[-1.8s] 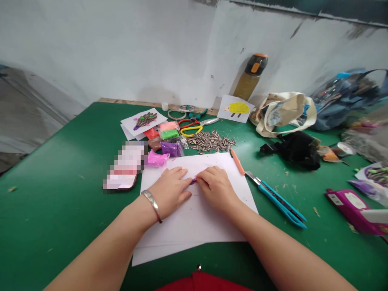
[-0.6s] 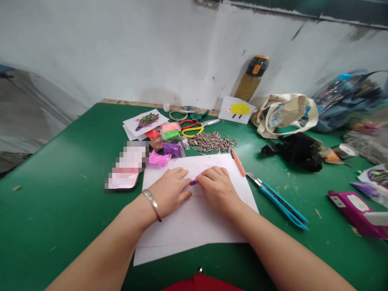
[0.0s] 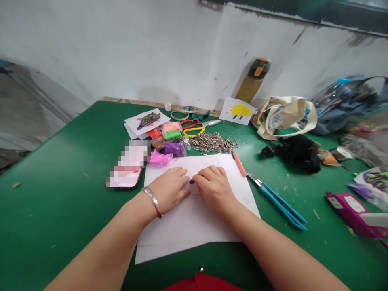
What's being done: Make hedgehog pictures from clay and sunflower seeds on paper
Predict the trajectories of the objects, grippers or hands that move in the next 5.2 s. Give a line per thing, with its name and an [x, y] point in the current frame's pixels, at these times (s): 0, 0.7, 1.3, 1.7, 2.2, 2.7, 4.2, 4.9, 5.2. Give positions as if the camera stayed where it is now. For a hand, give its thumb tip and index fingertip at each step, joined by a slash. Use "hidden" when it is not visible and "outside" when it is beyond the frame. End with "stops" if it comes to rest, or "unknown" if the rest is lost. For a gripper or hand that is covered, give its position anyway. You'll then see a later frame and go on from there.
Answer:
left hand: [190, 189]/[186, 189] [189, 189]/[187, 190] [189, 189]/[188, 190] [189, 188]/[188, 190] [189, 190]/[187, 190] [189, 190]/[187, 189] [189, 190]/[188, 189] [189, 190]/[190, 185] [191, 185]/[193, 183]
right hand: [197, 180]/[196, 184] [196, 184]/[193, 186] [195, 184]/[193, 186] [195, 184]/[193, 186] [197, 183]/[194, 187] [199, 183]/[194, 185] [200, 179]/[198, 184] [219, 168]/[214, 172] [220, 169]/[217, 170]

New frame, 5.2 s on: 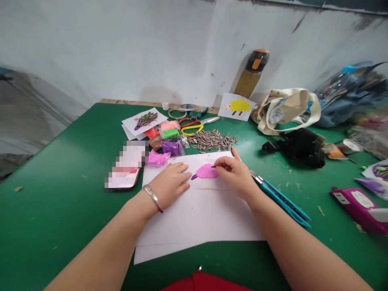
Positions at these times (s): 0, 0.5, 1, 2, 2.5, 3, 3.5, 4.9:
sunflower seed: [213, 167] [212, 164] [214, 162] [211, 178] [213, 178] hidden hidden [209, 164]
left hand: [189, 184]/[191, 182] [187, 179]/[194, 176] [191, 182]/[194, 173] [196, 184]/[197, 168] stops
right hand: [219, 167]/[215, 168] [218, 165]/[213, 165] [219, 163]/[216, 162] [216, 175]/[210, 176] [220, 176]/[214, 178] [210, 174]/[206, 176] [212, 175]/[207, 176] [214, 162]/[208, 165]

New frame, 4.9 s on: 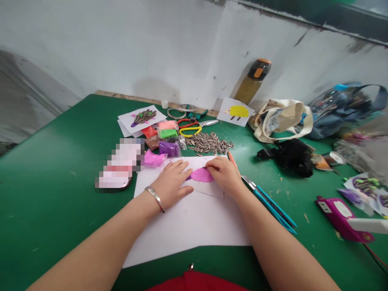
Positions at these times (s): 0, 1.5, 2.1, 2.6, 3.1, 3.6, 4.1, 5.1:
sunflower seed: [206, 167] [211, 171] [212, 172] [211, 171] [215, 171] [212, 175] [213, 176] [216, 172]
right hand: [210, 166]/[204, 168] [219, 175]/[213, 176] [219, 175]/[215, 177] [218, 174]/[214, 176] [221, 174]/[216, 175] [218, 177]/[215, 180] [219, 179]/[220, 184] [221, 173]/[221, 179]

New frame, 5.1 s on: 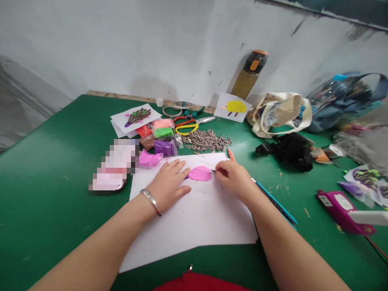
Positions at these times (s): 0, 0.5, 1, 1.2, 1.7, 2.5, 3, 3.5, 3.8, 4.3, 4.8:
sunflower seed: [213, 171] hidden hidden hidden hidden hidden [211, 166] [207, 165] hidden hidden hidden
right hand: [219, 171]/[219, 177] [214, 179]/[211, 184] [215, 178]/[214, 185] [214, 179]/[214, 186] [213, 180]/[211, 187] [217, 177]/[215, 184] [217, 166]/[212, 171] [211, 163]/[208, 168] [208, 164]/[204, 169] [205, 163]/[200, 167] [208, 169]/[203, 173]

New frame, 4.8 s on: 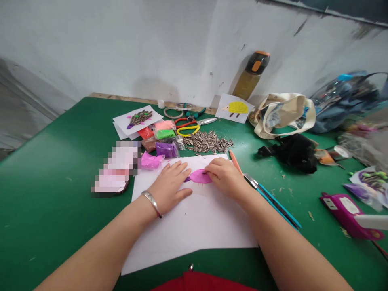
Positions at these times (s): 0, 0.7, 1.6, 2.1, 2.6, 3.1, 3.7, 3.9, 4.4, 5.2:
left hand: [189, 190]/[192, 171] [190, 190]/[192, 171] [190, 190]/[193, 173] [190, 190]/[191, 173] [189, 176]/[190, 172] [188, 173]/[190, 172] [187, 173]/[191, 171] [190, 177]/[191, 172] [187, 181]/[186, 176] [187, 181]/[191, 182]
right hand: [209, 171]/[205, 175] [209, 172]/[206, 176] [195, 178]/[192, 179] [203, 169]/[200, 172] [206, 170]/[202, 174] stops

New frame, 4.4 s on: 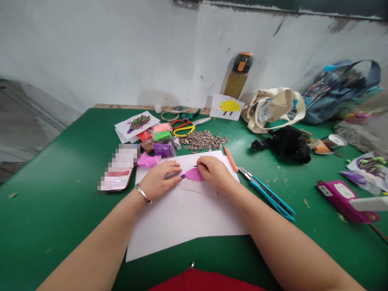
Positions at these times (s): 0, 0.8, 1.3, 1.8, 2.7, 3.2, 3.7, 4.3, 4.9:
left hand: [182, 176]/[183, 173] [183, 177]/[187, 178] [181, 174]/[185, 177] [177, 182]/[183, 177] [184, 174]/[184, 171] [186, 175]/[185, 167] [187, 170]/[187, 166] [195, 177]/[195, 170] [198, 184]/[194, 167]
right hand: [202, 165]/[199, 171] [201, 166]/[199, 171] [201, 165]/[199, 171] [202, 165]/[200, 171] [201, 166]/[199, 171] [202, 166]/[200, 171] [201, 166]/[199, 171] [202, 165]/[200, 170] [205, 178]/[201, 182]

